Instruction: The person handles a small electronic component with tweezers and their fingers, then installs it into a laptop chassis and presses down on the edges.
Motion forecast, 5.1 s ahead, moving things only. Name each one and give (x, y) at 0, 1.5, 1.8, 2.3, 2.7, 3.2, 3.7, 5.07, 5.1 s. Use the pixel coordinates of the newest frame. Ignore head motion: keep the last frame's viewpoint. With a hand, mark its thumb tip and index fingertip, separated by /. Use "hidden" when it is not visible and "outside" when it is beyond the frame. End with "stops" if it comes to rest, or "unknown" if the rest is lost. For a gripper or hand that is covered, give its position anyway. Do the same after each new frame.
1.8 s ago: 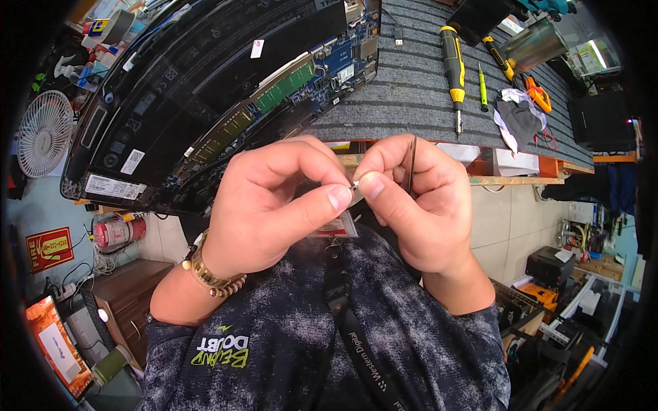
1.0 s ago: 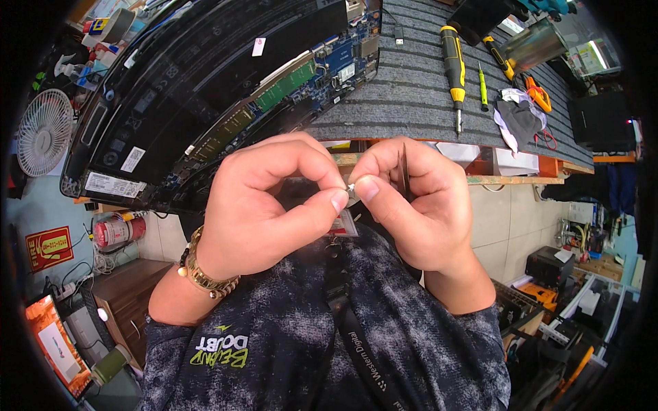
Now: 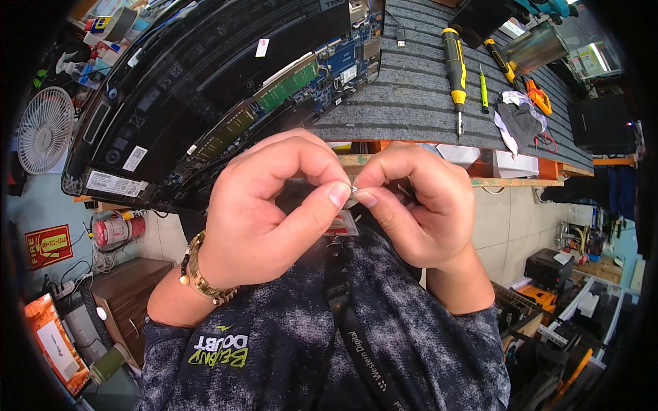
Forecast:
metal tweezers: (405, 193) (387, 180) (375, 181) (362, 186) (360, 184) (360, 187) hidden (359, 190) (359, 190)
small component with white connector: (354, 190) (348, 181) (348, 178) (350, 173) (353, 173) (354, 181) (351, 194) (354, 183) (354, 183)
right hand: (364, 195)/(364, 185) (391, 169)/(365, 174) (374, 190)/(354, 183) (364, 193)/(344, 193) (361, 193)/(344, 193) (357, 193)/(354, 198) (345, 208)/(356, 207) (363, 197)/(357, 200) (363, 197)/(357, 200)

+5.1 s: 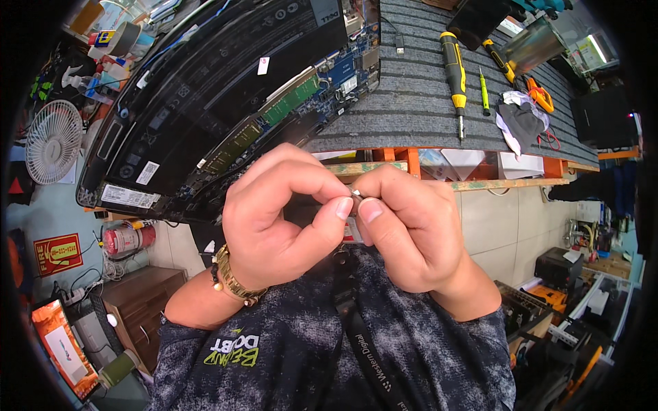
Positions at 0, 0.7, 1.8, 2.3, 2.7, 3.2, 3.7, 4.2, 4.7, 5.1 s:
metal tweezers: (361, 198) hidden hidden hidden hidden (413, 174) (400, 83) (388, 31) stops
small component with white connector: (356, 192) (352, 199) (360, 216) (360, 190) (370, 167) (370, 171) (404, 110) (364, 25) stops
left hand: (343, 200)/(338, 193) (343, 205)/(342, 188) (351, 219)/(347, 206) (349, 192)/(348, 178) (357, 183)/(358, 160) (361, 181)/(360, 166) (378, 109)/(377, 100) (373, 18)/(368, 10) stops
right hand: (364, 205)/(359, 208) (355, 211)/(363, 213) (354, 229)/(363, 225) (357, 203)/(372, 209) (376, 180)/(372, 183) (381, 174)/(380, 172) (422, 58)/(405, 65) (363, 35)/(354, 36) (359, 34)/(351, 33) (359, 32)/(350, 32)

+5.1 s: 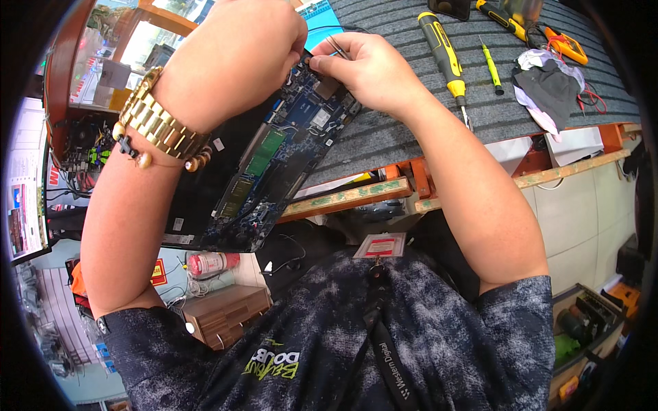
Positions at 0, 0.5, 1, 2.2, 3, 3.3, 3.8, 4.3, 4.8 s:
left hand: (292, 56)/(290, 49) (292, 56)/(291, 47) (291, 56)/(291, 47) (293, 54)/(292, 48) (295, 54)/(291, 48) (289, 51)/(282, 53) (289, 51)/(276, 55) (290, 51)/(281, 54) (290, 53)/(283, 54)

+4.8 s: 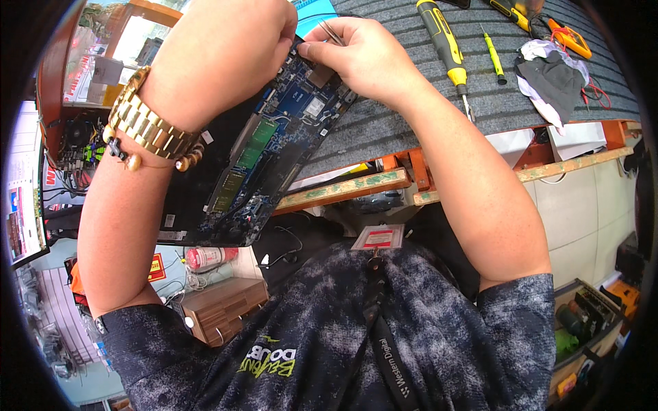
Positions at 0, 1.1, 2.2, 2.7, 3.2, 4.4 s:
metal tweezers: (332, 34) (333, 34) (332, 32) (331, 32) (335, 33) (313, 53)
left hand: (281, 40)/(273, 41) (282, 39)/(271, 42) (281, 28)/(278, 27) (269, 26)/(267, 28) (272, 35)/outside (272, 32)/(253, 4)
right hand: (298, 53)/(304, 55) (299, 54)/(305, 54) (299, 56)/(311, 62) (297, 55)/(310, 61) (299, 54)/(311, 55) (315, 60)/(301, 49)

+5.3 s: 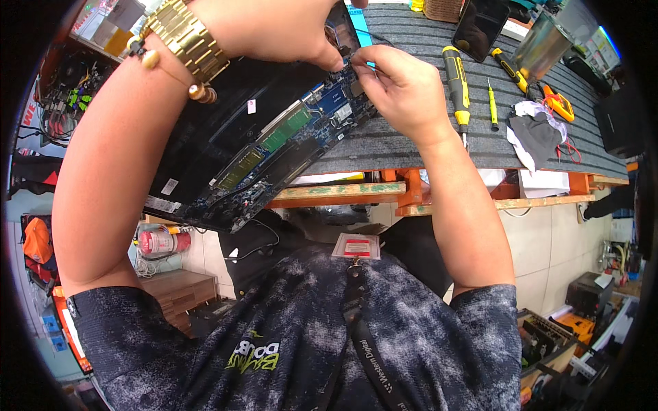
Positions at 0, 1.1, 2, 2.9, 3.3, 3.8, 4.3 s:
black Dell laptop: (262, 122) (262, 122) (252, 122) (250, 123) (248, 121) (230, 141) (230, 141)
metal tweezers: (368, 66) (347, 40) (399, 34) (377, 28) (390, 35) hidden hidden
left hand: (342, 50)/outside (333, 11)/outside (232, 50)/(260, 6) (225, 59)/(259, 9) (219, 52)/(249, 12) (61, 193)/(83, 169) (208, 254)/(206, 254)
right hand: (361, 70)/(359, 59) (340, 47)/(345, 35) (353, 41)/(360, 33) (347, 41)/(345, 40) (386, 20)/(371, 20) (497, 82)/(497, 69) (467, 144)/(456, 129)

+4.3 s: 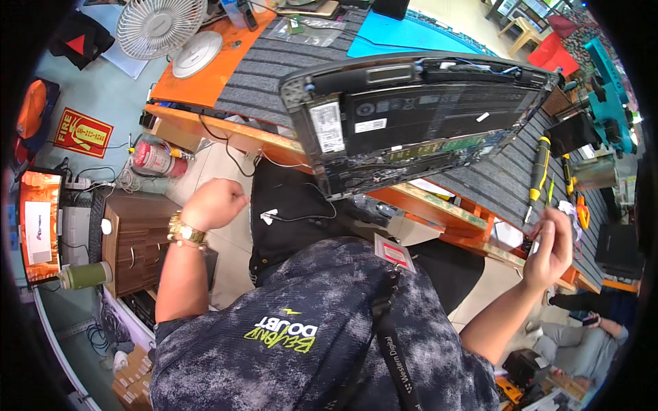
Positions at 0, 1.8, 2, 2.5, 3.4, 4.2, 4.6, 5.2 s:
black Dell laptop: (411, 123) (411, 123) (418, 116) (433, 116) (496, 116) (564, 149) (569, 157) (493, 152)
left hand: (249, 203)/(244, 201) (333, 203)/(316, 197) (333, 203)/(319, 197) (329, 209)/(328, 189) (331, 200)/(310, 117) (186, 168)/(316, 113) (450, 114)/(420, 121) (522, 139)/(521, 139)
right hand: (550, 223)/(548, 210) (347, 208)/(339, 207) (349, 206)/(341, 207) (362, 234)/(360, 203) (546, 77)/(557, 98) (571, 167)/(582, 197) (570, 176)/(581, 203) (573, 190)/(583, 211)

